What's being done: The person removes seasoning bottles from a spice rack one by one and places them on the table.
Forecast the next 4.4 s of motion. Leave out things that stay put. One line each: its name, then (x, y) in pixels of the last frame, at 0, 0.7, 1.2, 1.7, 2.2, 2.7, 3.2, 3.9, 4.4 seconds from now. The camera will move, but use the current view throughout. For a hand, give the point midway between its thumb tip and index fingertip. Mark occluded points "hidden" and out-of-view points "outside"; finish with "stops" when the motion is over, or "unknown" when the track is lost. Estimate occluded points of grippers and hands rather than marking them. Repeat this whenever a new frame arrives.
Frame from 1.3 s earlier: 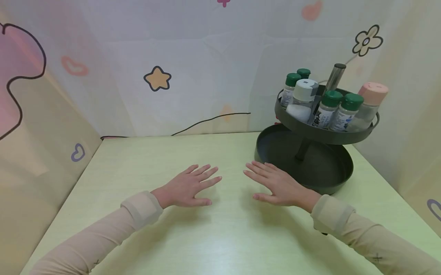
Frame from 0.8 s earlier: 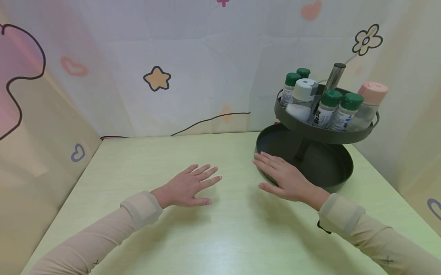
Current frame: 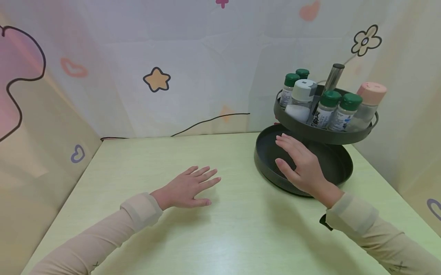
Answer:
right hand: (275, 150) (328, 119) (358, 112) (373, 111) (377, 109) (374, 110) (367, 112) (364, 115) (364, 118)

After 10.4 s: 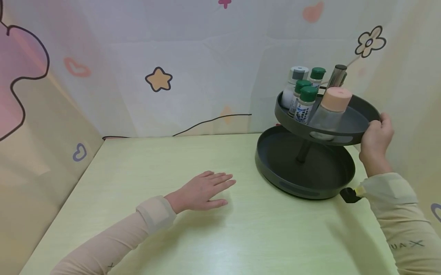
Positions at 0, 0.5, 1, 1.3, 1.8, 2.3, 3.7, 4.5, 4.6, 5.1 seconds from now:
left hand: (231, 188) (240, 183) (253, 173) (259, 166) (271, 153) (281, 144) (306, 122) (316, 116) (317, 116) (320, 118)

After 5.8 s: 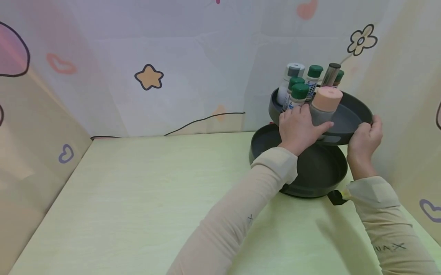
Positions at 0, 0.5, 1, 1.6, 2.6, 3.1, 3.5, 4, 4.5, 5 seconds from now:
clear seasoning bottle with pink cap: (322, 111) (321, 110) (321, 106) (322, 97) (308, 96) (299, 106) (287, 117) (273, 130) (258, 142) (242, 148)
left hand: (314, 119) (315, 118) (315, 115) (316, 103) (304, 101) (295, 109) (288, 119) (276, 131) (262, 141) (247, 148)

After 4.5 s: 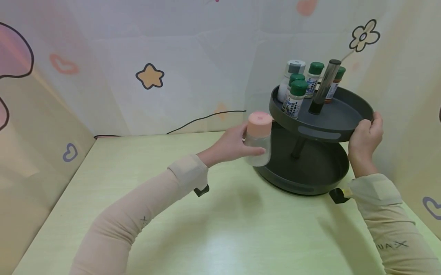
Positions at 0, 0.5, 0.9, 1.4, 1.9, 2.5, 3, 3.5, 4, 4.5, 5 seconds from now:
clear seasoning bottle with pink cap: (258, 140) (243, 146) (232, 152) (219, 157) (211, 161) (198, 166) (191, 168) (189, 169) stops
left hand: (262, 139) (247, 146) (237, 151) (225, 156) (216, 159) (204, 164) (198, 165) (196, 166) (193, 167) stops

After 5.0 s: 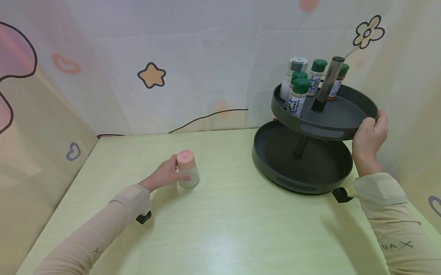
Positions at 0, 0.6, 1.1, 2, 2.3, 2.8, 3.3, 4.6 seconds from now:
left hand: (192, 165) (190, 160) (188, 157) (190, 156) (190, 156) (190, 155) (191, 153) (213, 147)
right hand: (369, 114) (364, 114) (369, 111) (337, 118) (336, 126) (345, 125) (353, 118) (359, 122)

